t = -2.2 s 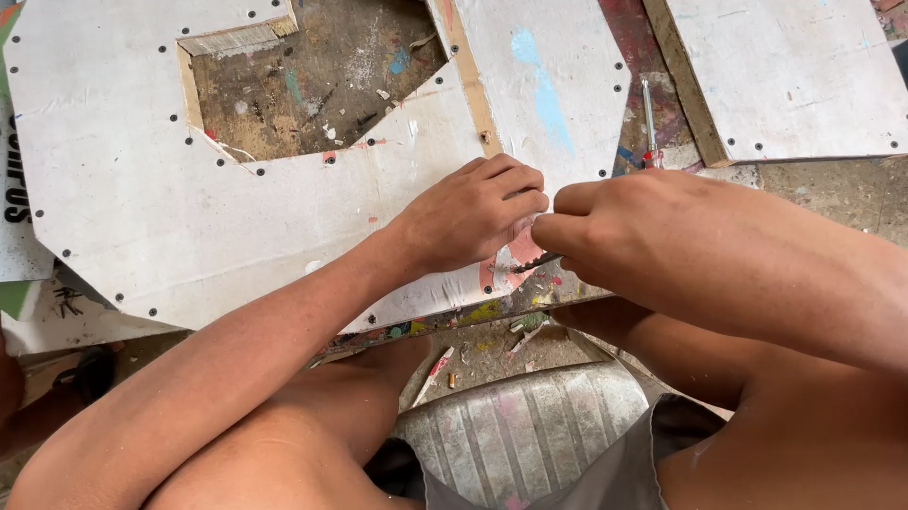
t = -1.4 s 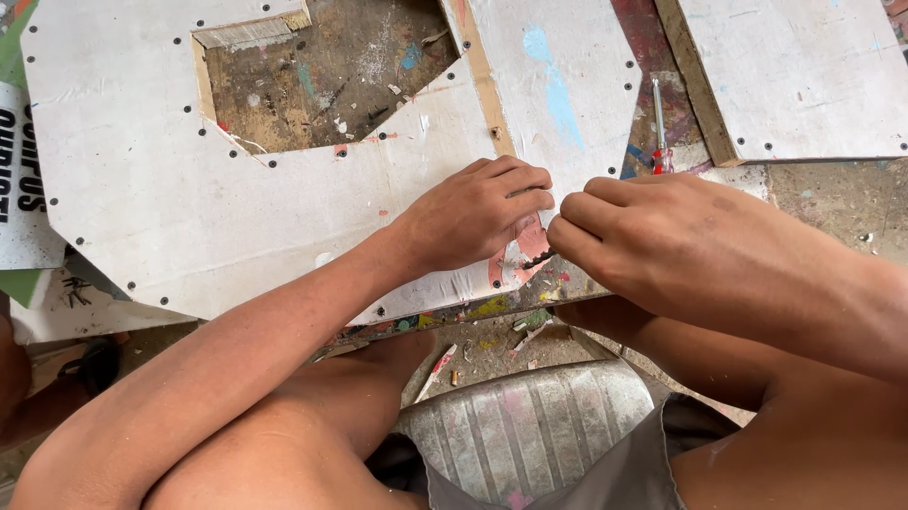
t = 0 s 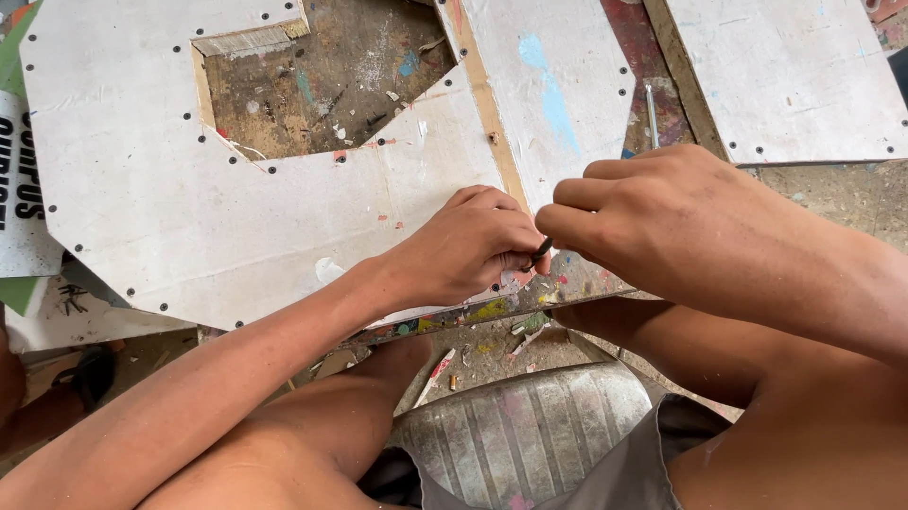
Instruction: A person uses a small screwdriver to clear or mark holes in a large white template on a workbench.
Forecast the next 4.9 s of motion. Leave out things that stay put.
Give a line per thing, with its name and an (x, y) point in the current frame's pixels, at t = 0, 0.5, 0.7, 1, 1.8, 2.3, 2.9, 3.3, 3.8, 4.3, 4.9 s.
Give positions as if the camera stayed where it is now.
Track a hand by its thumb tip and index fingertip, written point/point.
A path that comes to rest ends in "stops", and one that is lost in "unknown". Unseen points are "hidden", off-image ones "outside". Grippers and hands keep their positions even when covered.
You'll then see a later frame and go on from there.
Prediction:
black drill bit: (545, 246) (529, 259) (524, 262) (541, 259) (546, 280) hidden hidden hidden hidden (533, 267) hidden
left hand: (536, 253)/(524, 282) (537, 278)/(544, 274) (538, 282)/(539, 271) (532, 276)/(540, 263) (514, 254)/(525, 270) (563, 269)/(550, 267) (557, 269)/(561, 279) (554, 278)/(580, 288) (547, 257)/(562, 280) (534, 234)/(550, 269) (555, 246)/(543, 266)
right hand: (616, 217)/(617, 248) (546, 257)/(631, 262) (540, 255)/(623, 258) (563, 310)/(610, 263) (597, 307)/(593, 316) (560, 301)/(592, 268) (573, 281)/(604, 263) (568, 297)/(568, 258) (571, 301)/(583, 256) (533, 219)/(585, 244) (591, 257)/(583, 242)

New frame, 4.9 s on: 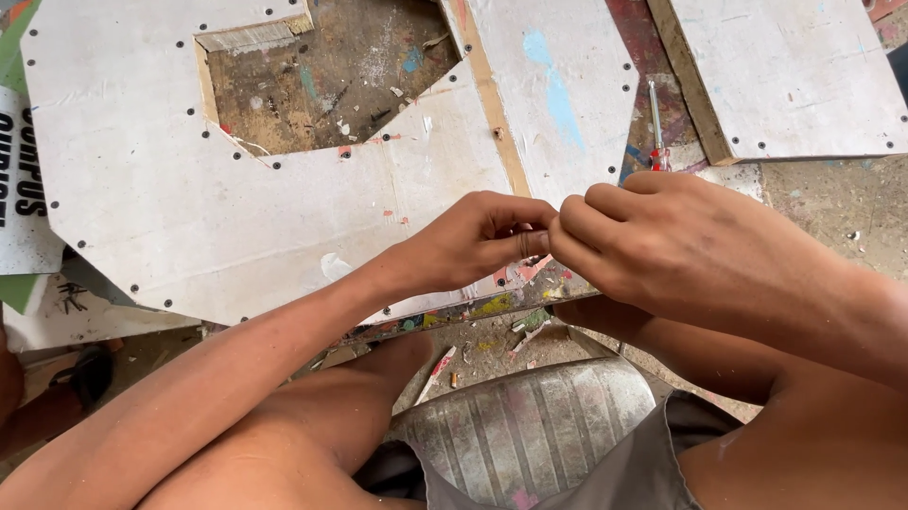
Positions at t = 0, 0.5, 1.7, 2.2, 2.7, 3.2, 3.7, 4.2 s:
left hand: (560, 239)/(548, 258) (568, 241)/(571, 243) (560, 243)/(583, 263) (553, 237)/(580, 246) (558, 238)/(571, 238) (568, 242)/(572, 241) (572, 240)/(575, 238) (562, 243)/(564, 239)
right hand: (595, 250)/(587, 235) (589, 257)/(612, 237) (578, 301)/(594, 255) (582, 288)/(608, 244) (565, 311)/(580, 225) (567, 306)/(582, 228) (584, 293)/(600, 237) (578, 289)/(596, 239)

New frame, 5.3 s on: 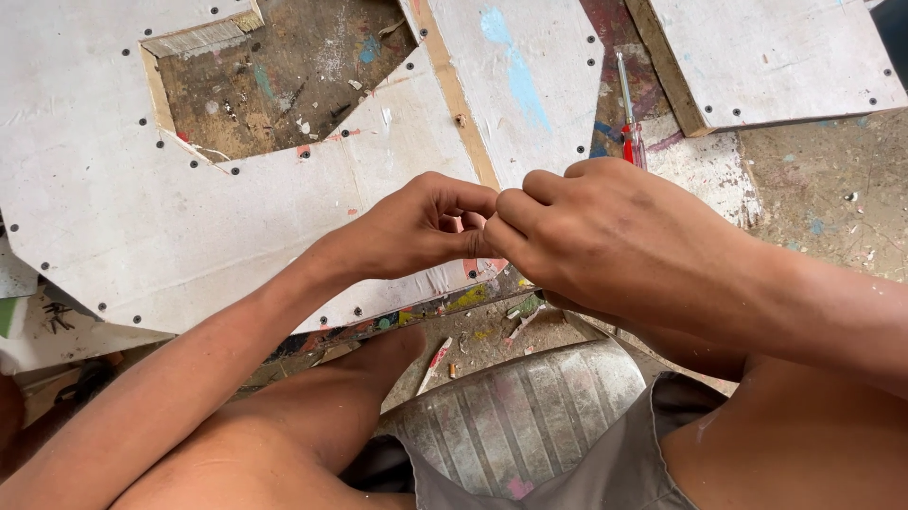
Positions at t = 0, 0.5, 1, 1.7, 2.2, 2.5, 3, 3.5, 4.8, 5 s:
red-handled screwdriver: (629, 120) (629, 120) (629, 120) (629, 120) (629, 120) (629, 120) (629, 120) (629, 120) (659, 101) (667, 73)
black drill bit: hidden hidden (504, 253) (505, 253) (501, 247) (491, 250) (518, 239) (527, 191) (647, 40) (647, 40)
left hand: (511, 247)/(523, 244) (514, 244)/(511, 251) (519, 240)/(536, 245) (520, 235)/(533, 254) (507, 232)/(532, 239) (502, 230)/(506, 255) (521, 223)/(527, 254) (468, 163)/(485, 164) (490, 245)/(491, 250) (495, 247)/(492, 264)
right hand: (536, 231)/(540, 244) (541, 292)/(543, 237) (555, 246)/(546, 224) (523, 235)/(562, 238) (534, 303)/(525, 227) (517, 302)/(543, 232) (571, 206)/(591, 220) (515, 168)/(611, 215) (645, 119)/(711, 147) (677, 62)/(729, 70)

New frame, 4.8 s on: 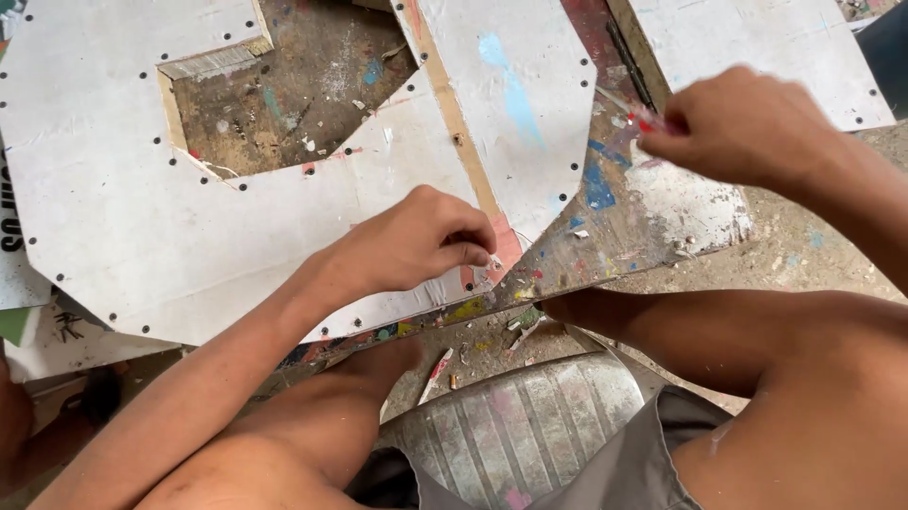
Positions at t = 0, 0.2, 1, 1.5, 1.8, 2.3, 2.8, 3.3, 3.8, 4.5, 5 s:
red-handled screwdriver: (645, 120) (652, 94) (626, 118) (565, 240) (555, 245) (531, 265) (537, 272) (525, 268) (506, 259) (483, 278) (515, 241)
right hand: (635, 136)/(699, 163) (663, 83)/(713, 90) (609, 115)/(691, 123) (542, 239)/(602, 229) (535, 243)/(600, 228) (547, 271)/(575, 239) (549, 280)/(582, 253) (577, 252)/(547, 234) (574, 231)/(531, 232) (526, 307)/(534, 263) (525, 222)/(609, 207)

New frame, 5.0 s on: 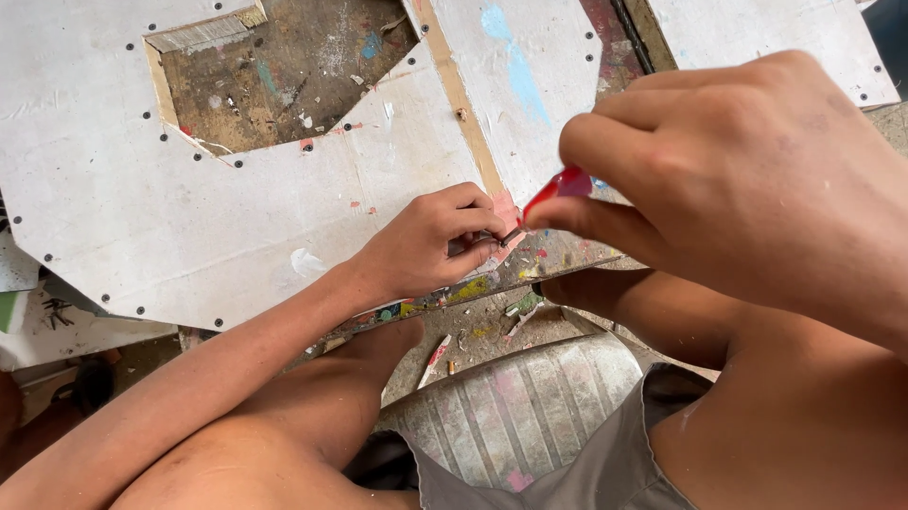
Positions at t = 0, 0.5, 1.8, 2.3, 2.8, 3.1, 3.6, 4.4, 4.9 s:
red-handled screwdriver: (543, 201) (519, 206) (530, 221) (526, 229) (519, 227) (539, 206) (511, 234) (512, 221) (535, 210)
left hand: (491, 245)/(507, 243) (504, 247)/(505, 245) (502, 240)/(501, 250) (495, 242)/(495, 249) (499, 246)/(491, 249) (501, 248)/(503, 248) (505, 248)/(504, 246) (507, 248)/(504, 255) (506, 247)/(525, 237)
right hand: (541, 194)/(628, 178) (554, 233)/(541, 183) (542, 243)/(574, 212) (553, 272)/(589, 228) (542, 293)/(576, 236) (517, 240)/(570, 172) (530, 266)/(509, 223) (524, 250)/(518, 207) (508, 226)/(602, 210)

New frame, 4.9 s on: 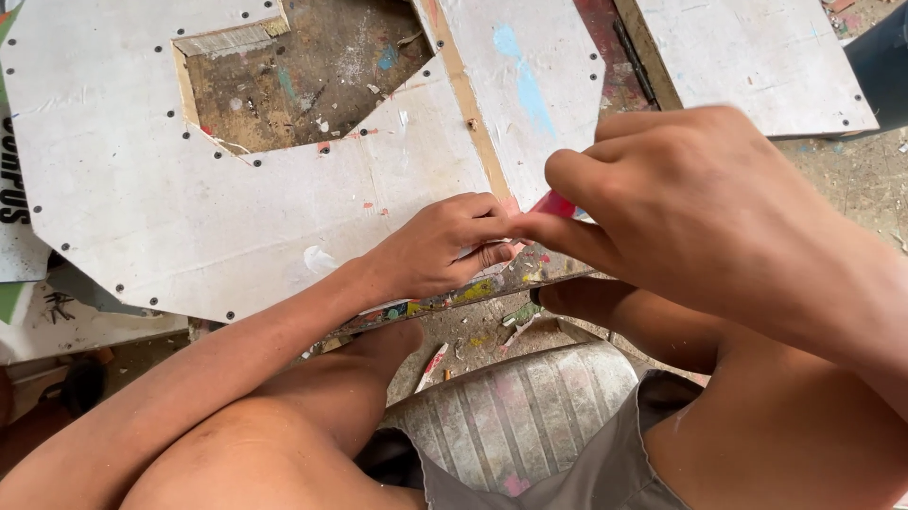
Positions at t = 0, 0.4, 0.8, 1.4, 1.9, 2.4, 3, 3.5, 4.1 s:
red-handled screwdriver: (548, 210) (547, 207) (542, 216) (534, 228) (535, 217) (547, 209) (528, 217) (535, 206) (527, 219)
left hand: (515, 248)/(532, 239) (518, 251)/(506, 255) (514, 255)/(532, 241) (509, 244)/(511, 253) (508, 241)/(515, 245) (502, 240)/(518, 238) (505, 240)/(499, 252) stops
right hand: (522, 223)/(609, 210) (516, 207)/(617, 216) (522, 216)/(622, 211) (536, 291)/(571, 230) (547, 226)/(598, 208) (525, 201)/(626, 199) (533, 274)/(555, 203) (523, 194)/(602, 197) (522, 308)/(545, 207)

